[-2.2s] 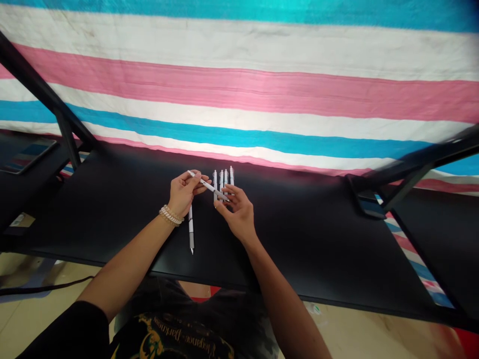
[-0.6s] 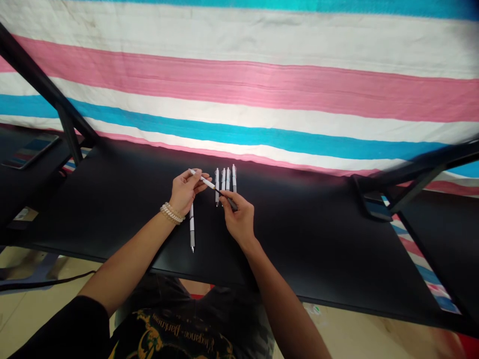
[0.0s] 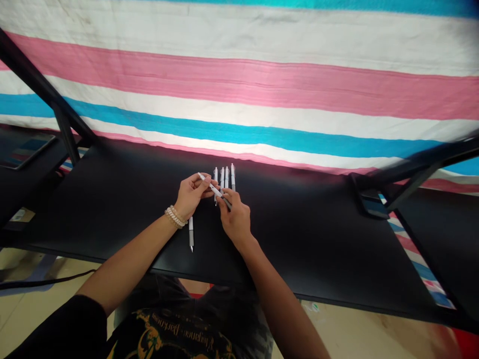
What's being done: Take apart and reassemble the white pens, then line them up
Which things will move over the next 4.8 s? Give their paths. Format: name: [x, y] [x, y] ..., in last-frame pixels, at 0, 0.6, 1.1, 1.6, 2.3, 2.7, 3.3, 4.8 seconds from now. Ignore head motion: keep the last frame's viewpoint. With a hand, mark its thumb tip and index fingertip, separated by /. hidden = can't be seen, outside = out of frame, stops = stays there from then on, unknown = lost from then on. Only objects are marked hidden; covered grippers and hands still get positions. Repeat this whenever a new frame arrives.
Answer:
white pen with gray grip: [216, 190] [210, 185] [210, 186] [209, 187] [207, 188] [195, 190] [192, 195] [210, 186]
left hand: [211, 177]/[211, 177] [202, 170]/[202, 171] [202, 170]/[201, 172] [203, 171]/[203, 172] [204, 171]/[205, 171] [180, 161]/[191, 182] [181, 167]/[180, 181] [195, 171]/[191, 167]
right hand: [220, 198]/[221, 189] [221, 197]/[221, 190] [221, 197]/[221, 191] [219, 198]/[216, 193] [216, 199]/[212, 201] [207, 204]/[202, 213] [221, 193]/[213, 200] [209, 206]/[206, 204]

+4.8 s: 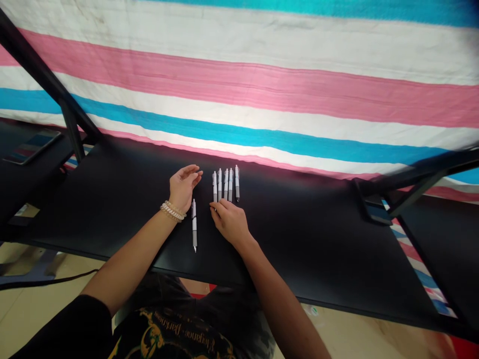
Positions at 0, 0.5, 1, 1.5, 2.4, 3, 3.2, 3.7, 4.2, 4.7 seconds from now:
white pen with gray grip: [195, 225] [195, 225] [198, 216] [209, 180] [212, 181] [212, 181] [211, 183] [212, 184] [209, 179] [211, 183]
left hand: [200, 172]/[196, 167] [201, 176]/[197, 169] [198, 172]/[194, 167] [201, 165]/[205, 163] [200, 165]/[202, 166] [198, 166]/[200, 167] [200, 168]/[202, 167] [201, 168]/[202, 168] [188, 163]/[190, 164] [197, 165]/[199, 167]
right hand: [212, 207]/[209, 205] [212, 207]/[209, 203] [198, 230]/[197, 231] [213, 187]/[215, 185] [219, 191]/[217, 187] [217, 192]/[219, 182] [219, 190]/[215, 189] [215, 193]/[218, 178] [225, 190]/[221, 183] [219, 193]/[215, 186]

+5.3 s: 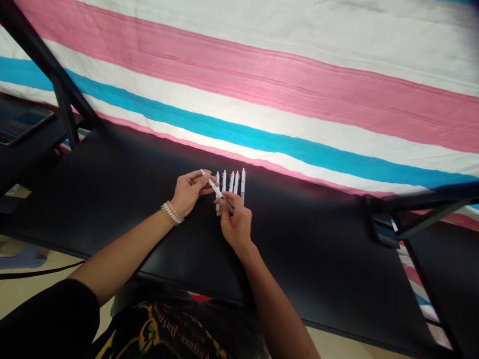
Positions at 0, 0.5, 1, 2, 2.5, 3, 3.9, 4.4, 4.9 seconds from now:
white pen with gray grip: [217, 190] [215, 188] [214, 187] [214, 186] [213, 187] [204, 193] [193, 192] [195, 193] [213, 192]
left hand: [210, 174]/[212, 174] [205, 169]/[206, 169] [204, 169]/[206, 169] [204, 168]/[205, 168] [205, 169]/[206, 169] [209, 170]/[212, 169] [184, 160]/[196, 169] [186, 160]/[198, 172] [204, 172]/[208, 169]
right hand: [221, 200]/[220, 194] [220, 201]/[219, 198] [222, 201]/[224, 194] [221, 200]/[222, 192] [222, 200]/[221, 194] [225, 197]/[222, 196] [219, 204]/[215, 203] [202, 219]/[196, 209] [210, 211]/[206, 208]

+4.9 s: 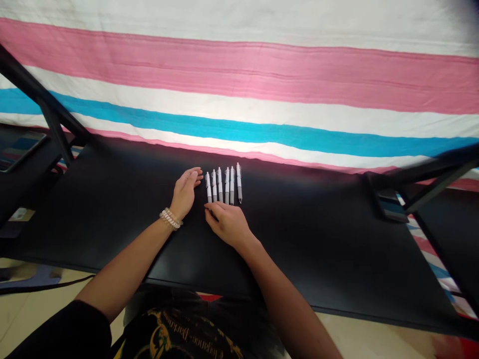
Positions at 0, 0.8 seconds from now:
left hand: [197, 172]/[201, 169] [206, 190]/[211, 181]
right hand: [208, 210]/[205, 208] [239, 189]/[237, 182]

